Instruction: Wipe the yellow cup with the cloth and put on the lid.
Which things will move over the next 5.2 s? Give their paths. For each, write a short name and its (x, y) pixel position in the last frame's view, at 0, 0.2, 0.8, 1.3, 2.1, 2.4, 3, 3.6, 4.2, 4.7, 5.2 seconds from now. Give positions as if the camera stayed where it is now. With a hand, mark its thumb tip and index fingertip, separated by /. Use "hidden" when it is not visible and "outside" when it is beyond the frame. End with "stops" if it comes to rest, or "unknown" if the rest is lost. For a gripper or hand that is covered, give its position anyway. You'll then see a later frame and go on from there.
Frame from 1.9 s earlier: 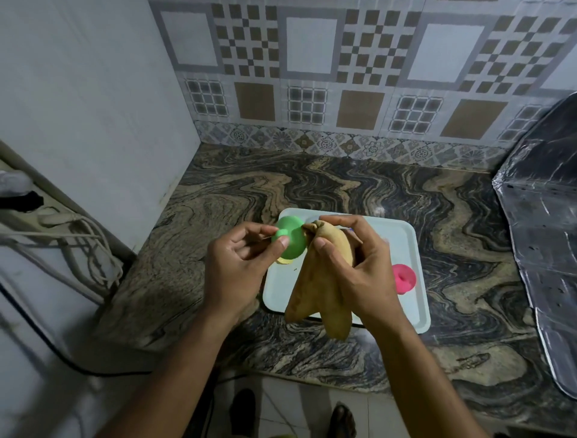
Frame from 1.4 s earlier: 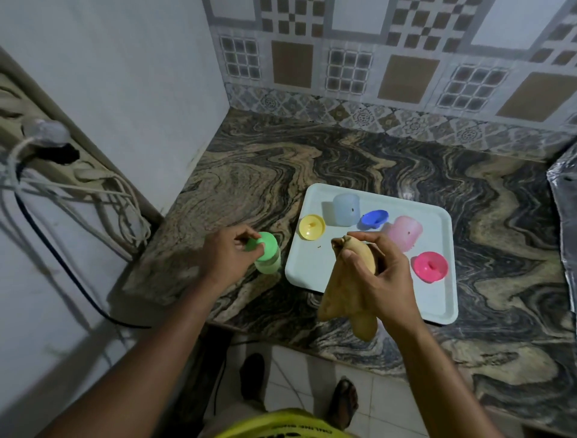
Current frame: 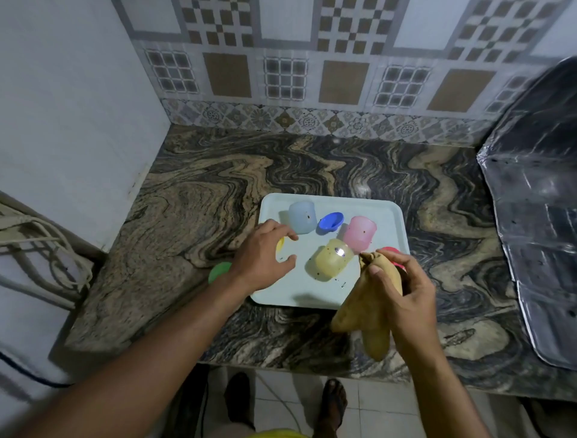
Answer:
tan cloth: (370, 303) (381, 310) (387, 282) (358, 265) (408, 253) (395, 292) (368, 249) (363, 273) (355, 247) (383, 263) (366, 253)
translucent yellow cup: (332, 258) (332, 258) (339, 241) (325, 231) (319, 233) (324, 226) (315, 231) (329, 208) (324, 221) (310, 207) (326, 223)
left hand: (294, 257)/(294, 240) (319, 274)/(335, 238) (337, 266)/(332, 218) (337, 255)/(314, 206) (323, 270)/(285, 209) (326, 261)/(294, 202) (324, 271)/(283, 212) (332, 245)/(294, 171) (336, 255)/(301, 191) (313, 244)/(275, 181) (331, 256)/(301, 189)
right hand: (372, 268)/(376, 256) (385, 275)/(390, 264) (403, 248)/(402, 233) (357, 223)/(374, 214) (437, 193)/(430, 197) (412, 247)/(412, 229) (388, 202)/(398, 191) (373, 244)/(384, 220) (364, 198)/(375, 181) (397, 224)/(410, 202) (371, 210)/(381, 187)

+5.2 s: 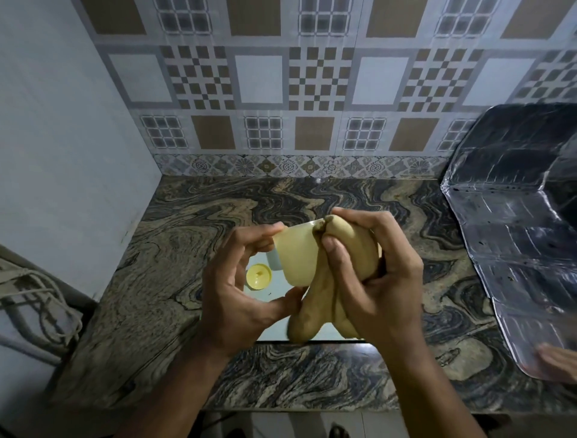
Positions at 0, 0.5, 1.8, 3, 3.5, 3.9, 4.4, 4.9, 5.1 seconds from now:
tan cloth: (332, 275) (348, 283) (330, 299) (317, 296) (313, 275) (323, 286) (320, 278) (321, 279) (311, 279)
translucent yellow cup: (298, 253) (282, 238) (294, 243) (281, 236) (282, 248) (282, 241) (285, 249) (271, 245) (274, 246)
left hand: (305, 281)/(276, 226) (287, 274)/(252, 229) (304, 279)/(267, 226) (289, 269)/(255, 213) (292, 275)/(260, 221) (288, 274)/(254, 220) (287, 259)/(267, 221) (258, 252)/(276, 224) (271, 252)/(289, 226)
right hand: (332, 239)/(338, 220) (360, 243)/(362, 226) (335, 264)/(346, 246) (330, 257)/(334, 238) (314, 226)/(321, 210) (323, 247)/(332, 230) (322, 229)/(330, 214) (327, 241)/(333, 223) (312, 235)/(318, 217)

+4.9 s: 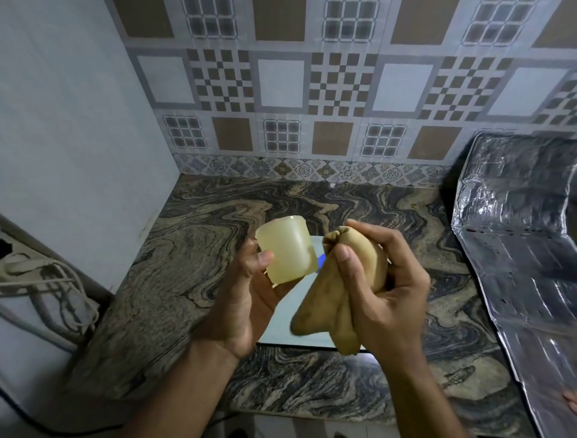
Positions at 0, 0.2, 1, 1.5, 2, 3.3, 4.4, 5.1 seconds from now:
tan cloth: (337, 287) (326, 286) (328, 290) (337, 302) (315, 311) (334, 335) (342, 328) (366, 331)
translucent yellow cup: (288, 249) hidden hidden hidden (271, 256) (268, 280) (233, 281) (234, 281)
yellow lid: (270, 281) (270, 281) (270, 281) (270, 281) (270, 281) (270, 281) (270, 281) (281, 271)
left hand: (275, 256)/(293, 229) (289, 257)/(306, 232) (307, 270)/(304, 218) (315, 281)/(290, 222) (299, 247)/(261, 207) (313, 277)/(286, 228) (259, 288)/(245, 256) (274, 275)/(272, 278)
right hand: (345, 249)/(351, 231) (330, 242)/(337, 224) (330, 247)/(338, 234) (345, 259)/(346, 250) (315, 260)/(313, 255) (332, 289)/(320, 275) (342, 288)/(337, 277) (362, 290)/(364, 281)

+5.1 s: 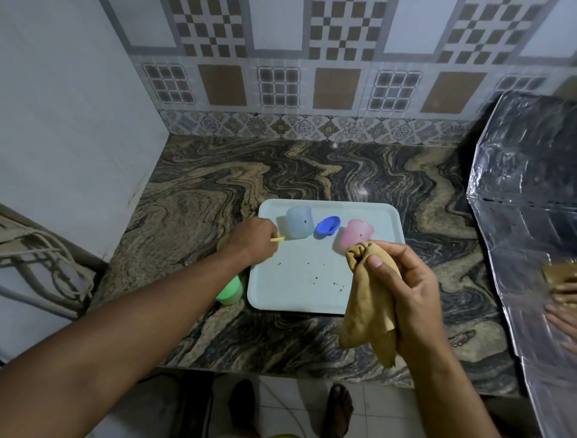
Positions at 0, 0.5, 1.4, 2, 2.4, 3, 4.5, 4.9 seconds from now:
tan cloth: (369, 303) (357, 285) (352, 280) (323, 273) (331, 285) (351, 259) (331, 271) (344, 270)
yellow lid: (277, 239) (295, 207) (272, 243) (294, 241) (287, 248) hidden hidden hidden
left hand: (272, 242)/(270, 246) (279, 206)/(286, 206) (298, 236)/(295, 217) (309, 243)/(309, 225) (302, 235)/(305, 219) (312, 272)/(311, 262) (302, 241)/(301, 218) (310, 257)/(316, 250)
right hand: (367, 260)/(368, 250) (360, 241)/(360, 230) (358, 233)/(359, 216) (331, 233)/(346, 226) (338, 247)/(350, 232) (341, 212)/(351, 199) (336, 224)/(349, 215) (336, 224)/(343, 213)

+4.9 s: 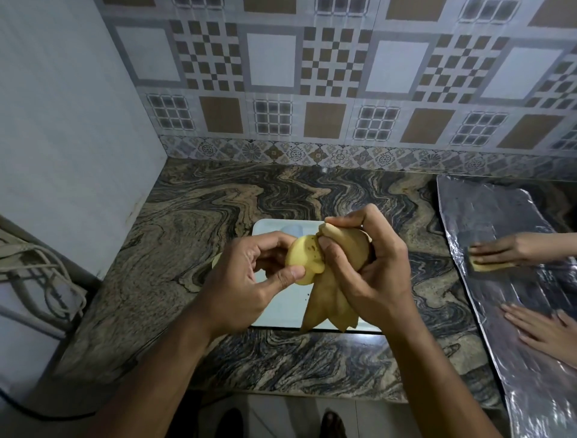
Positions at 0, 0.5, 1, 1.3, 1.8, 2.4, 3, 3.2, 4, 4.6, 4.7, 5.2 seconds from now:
tan cloth: (334, 278) (330, 289) (330, 288) (317, 284) (314, 282) (344, 257) (324, 276) (338, 248) (321, 278) (347, 260) (334, 262) (297, 297)
yellow lid: (306, 259) (290, 241) (289, 245) (287, 237) (295, 241) (294, 259) (295, 245) (297, 242) (296, 227) (305, 231) (304, 228) (294, 200)
left hand: (303, 267)/(309, 261) (281, 255)/(287, 233) (277, 248)/(291, 234) (277, 243)/(291, 231) (289, 247)/(295, 229) (290, 260)/(296, 242) (285, 248)/(293, 230) (291, 248)/(299, 232) (303, 252)/(297, 232) (295, 238)/(304, 234) (297, 239)/(304, 232) (295, 216)/(295, 213)
right hand: (326, 237)/(332, 228) (325, 252)/(336, 237) (323, 251)/(334, 229) (317, 246)/(328, 230) (321, 241)/(335, 232) (342, 216)/(350, 203) (322, 242)/(328, 225) (336, 212)/(343, 196) (329, 232)/(330, 218) (339, 213)/(350, 202) (333, 215)/(344, 205) (292, 250)/(296, 239)

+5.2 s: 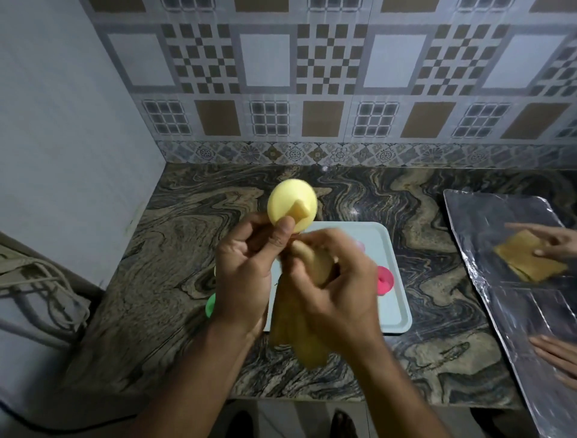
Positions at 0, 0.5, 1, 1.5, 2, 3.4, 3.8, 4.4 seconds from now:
tan cloth: (299, 305) (328, 277) (327, 270) (320, 297) (328, 294) (303, 316) (319, 317) (317, 320)
yellow lid: (292, 205) (283, 212) (278, 219) (276, 218) (281, 221) (261, 246) (221, 259) (229, 268)
left hand: (294, 222)/(294, 218) (269, 227)/(280, 217) (268, 232)/(273, 223) (270, 228)/(271, 223) (275, 240)/(277, 231) (258, 253)/(247, 243) (219, 261)/(213, 255) (231, 269)/(226, 262)
right hand: (293, 256)/(296, 245) (327, 227)/(338, 214) (314, 233)/(328, 213) (308, 253)/(305, 232) (311, 231)/(316, 230) (282, 258)/(277, 265) (304, 262)/(300, 269) (304, 266)/(299, 275)

